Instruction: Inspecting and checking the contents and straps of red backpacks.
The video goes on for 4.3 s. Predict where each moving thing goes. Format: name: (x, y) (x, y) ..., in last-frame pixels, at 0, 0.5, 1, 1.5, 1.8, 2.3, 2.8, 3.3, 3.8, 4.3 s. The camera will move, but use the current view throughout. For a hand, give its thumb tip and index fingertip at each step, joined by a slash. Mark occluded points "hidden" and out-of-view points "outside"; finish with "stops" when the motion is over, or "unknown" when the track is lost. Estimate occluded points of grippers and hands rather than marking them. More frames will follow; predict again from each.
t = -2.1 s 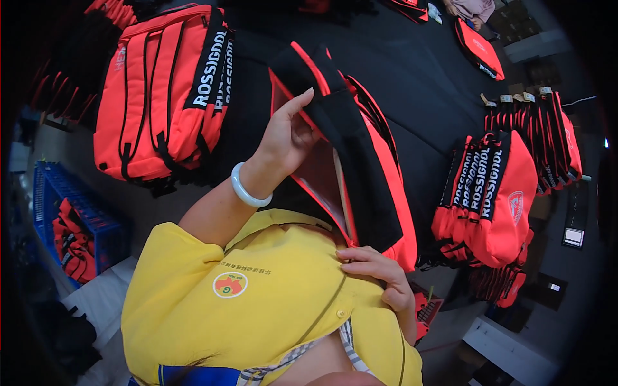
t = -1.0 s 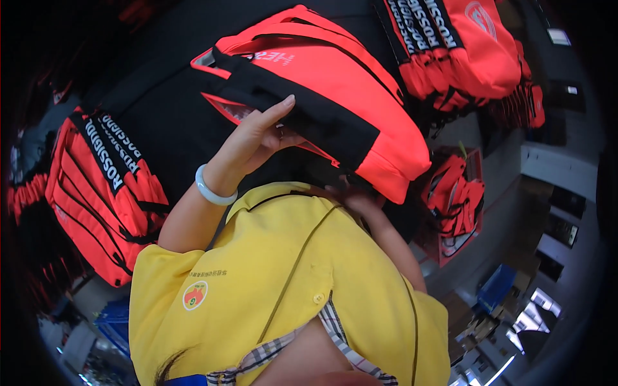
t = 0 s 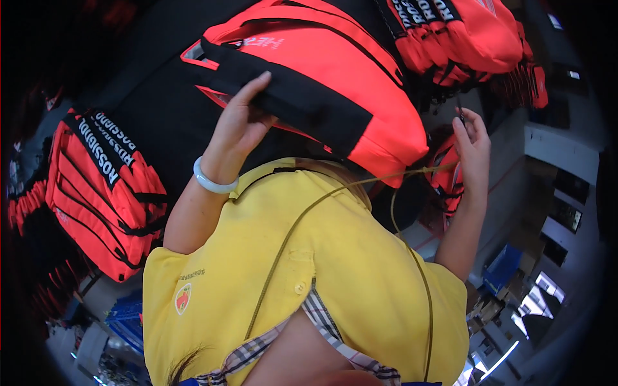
red and black backpack: (314, 87) (273, 123) (263, 142) (273, 141) (270, 145) (254, 140) (254, 140) (254, 140) (251, 125) (244, 137)
black thread snips on a cord: (461, 116) (332, 99) (263, 118) (249, 130) (242, 132) (243, 119) (243, 133) (260, 106) (293, 80) (250, 91)
left hand: (265, 75)/(273, 74) (246, 226)/(263, 207) (213, 153)/(217, 138) (223, 147)/(219, 144) (220, 144)/(217, 142) (187, 137)/(186, 136) (207, 221)/(208, 234) (218, 185)/(236, 189) (211, 130)/(215, 107) (209, 139)/(215, 114)
right hand: (457, 118)/(457, 109) (331, 109)/(327, 94) (266, 122)/(274, 117) (250, 132)/(260, 126) (243, 135)/(255, 127) (244, 123)/(252, 111) (242, 138)/(254, 123) (254, 111)/(265, 107) (285, 93)/(286, 68) (251, 99)/(268, 79)

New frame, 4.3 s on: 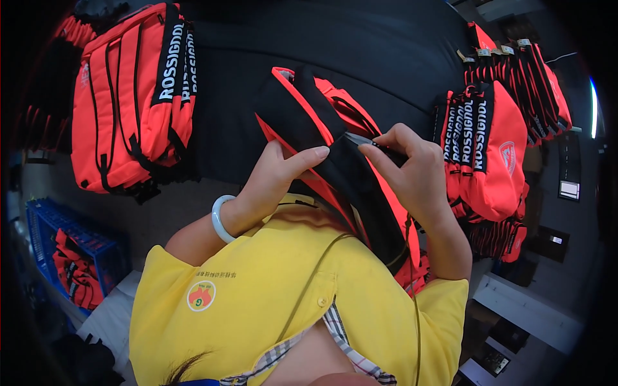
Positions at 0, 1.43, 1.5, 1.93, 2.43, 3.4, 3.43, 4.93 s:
red and black backpack: (343, 169) (345, 171) (345, 171) (340, 171) (335, 160) (332, 153) (331, 153) (410, 160)
black thread snips on a cord: (367, 144) (368, 154) (368, 154) (363, 153) (376, 162) (373, 146) (372, 146) hidden
left hand: (321, 150)/(324, 135) (325, 161)/(324, 142) (325, 160)/(325, 145) (319, 162)/(321, 142) (306, 141)/(314, 136) (310, 168)/(322, 142) (310, 168)/(322, 142) (394, 76)/(396, 86)
right hand: (366, 150)/(381, 146) (361, 157)/(383, 155) (362, 158)/(383, 155) (359, 154)/(376, 151) (364, 164)/(360, 163) (369, 121)/(351, 133) (370, 120)/(351, 133) (384, 255)/(428, 222)

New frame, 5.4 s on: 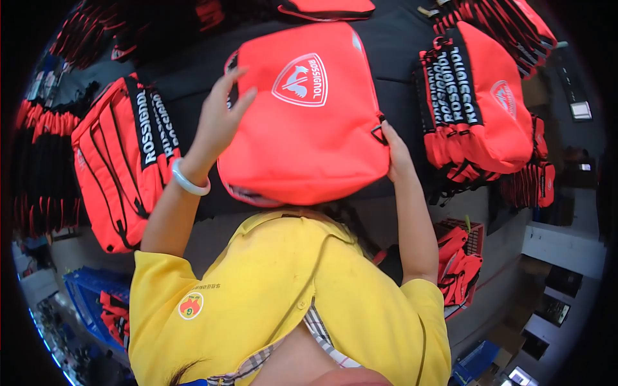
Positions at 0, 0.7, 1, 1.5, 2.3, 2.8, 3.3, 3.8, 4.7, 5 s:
red and black backpack: (304, 116) (294, 121) (298, 124) (290, 121) (302, 118) (304, 124) (303, 118) (295, 129) (307, 148) (314, 155)
left hand: (253, 92)/(245, 71) (240, 187)/(236, 188) (257, 195)/(254, 197) (252, 183)/(258, 196) (245, 111)/(236, 101) (266, 50)/(260, 55) (303, 89)/(313, 103) (204, 140)/(205, 118) (242, 111)/(252, 86) (266, 142)/(280, 111)
right hand: (384, 123)/(372, 120) (366, 164)/(371, 164) (373, 169)/(390, 157) (292, 193)/(284, 169) (370, 174)/(384, 156) (339, 208)/(346, 189) (352, 96)/(364, 48) (375, 121)/(377, 119) (321, 206)/(320, 193) (317, 207)/(316, 201)

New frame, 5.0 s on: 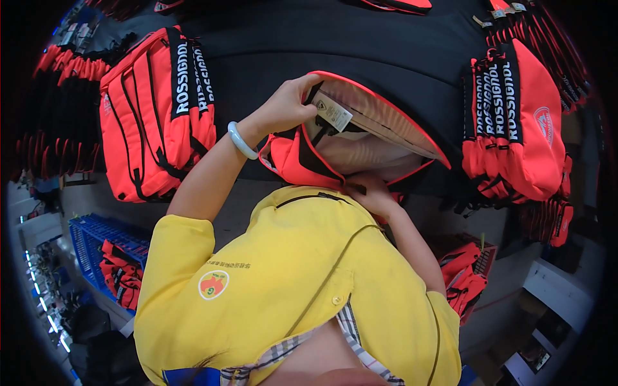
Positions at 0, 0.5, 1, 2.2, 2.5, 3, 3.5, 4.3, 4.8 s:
red and black backpack: (357, 135) (376, 150) (372, 151) (368, 144) (362, 137) (361, 145) (368, 132) (386, 4) (412, 24)
left hand: (312, 110)/(332, 82) (317, 153)/(329, 114) (317, 164)/(329, 133) (324, 121)/(326, 103) (315, 150)/(311, 112) (302, 168)/(293, 114) (331, 71)/(335, 62) unknown
right hand: (347, 189)/(347, 183) (344, 162)/(344, 152) (331, 179)/(338, 174) (387, 143)/(388, 148) (345, 194)/(342, 178) (345, 203)/(346, 201) (366, 177)/(363, 168) unknown

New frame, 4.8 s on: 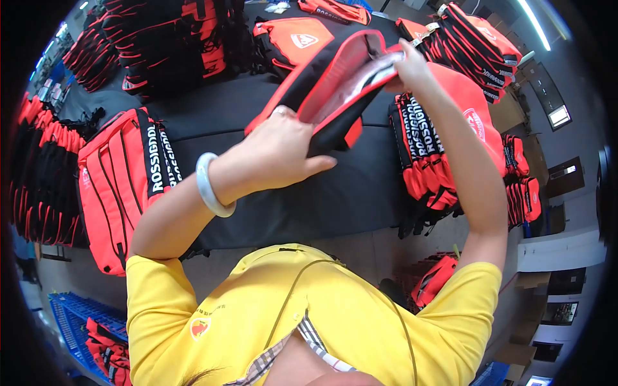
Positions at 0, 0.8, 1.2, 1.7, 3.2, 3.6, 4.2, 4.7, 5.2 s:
red and black backpack: (328, 92) (357, 137) (348, 157) (332, 186) (267, 186) (269, 191) (269, 160) (267, 168) (254, 172)
left hand: (327, 166)/(315, 126) (341, 140)/(333, 141) (322, 111)/(325, 125) (315, 161)/(336, 171) (177, 146)/(188, 160) (163, 145)/(188, 149) (146, 73)/(167, 96) (150, 85)/(158, 120) (137, 98)/(157, 119)
right hand: (394, 62)/(394, 43) (405, 131)/(407, 118) (392, 106)/(389, 123) (350, 134)/(348, 149) (326, 190)/(316, 190) (331, 171)/(320, 173) (383, 116)/(366, 115) (369, 128)/(358, 129) (379, 126)/(340, 128)

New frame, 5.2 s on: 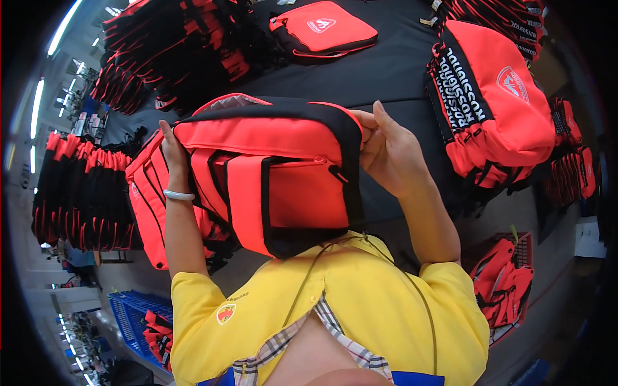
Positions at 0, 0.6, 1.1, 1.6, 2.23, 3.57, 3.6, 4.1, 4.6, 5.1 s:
red and black backpack: (268, 169) (258, 151) (273, 184) (273, 150) (291, 154) (280, 161) (279, 161) (280, 162) (275, 166) (275, 167)
black thread snips on a cord: hidden hidden hidden hidden hidden (328, 180) (328, 185) (320, 172) (364, 204) (369, 201)
left hand: (159, 121)/(183, 133) (123, 107)/(156, 88) (231, 146)/(238, 158) (235, 98)/(246, 110) (289, 166)/(300, 170) (285, 172)/(300, 175) (284, 172)/(299, 175) (284, 169)/(299, 175) (277, 161)/(295, 166) (281, 158)/(298, 162)
right hand: (381, 101)/(336, 112) (320, 135)/(305, 79) (341, 205)/(333, 148) (380, 239)/(389, 235) (394, 186)/(386, 173) (322, 182)/(330, 173) (323, 185)/(331, 176) (319, 180)/(324, 170) (397, 171)/(344, 224) (407, 163)/(334, 207)

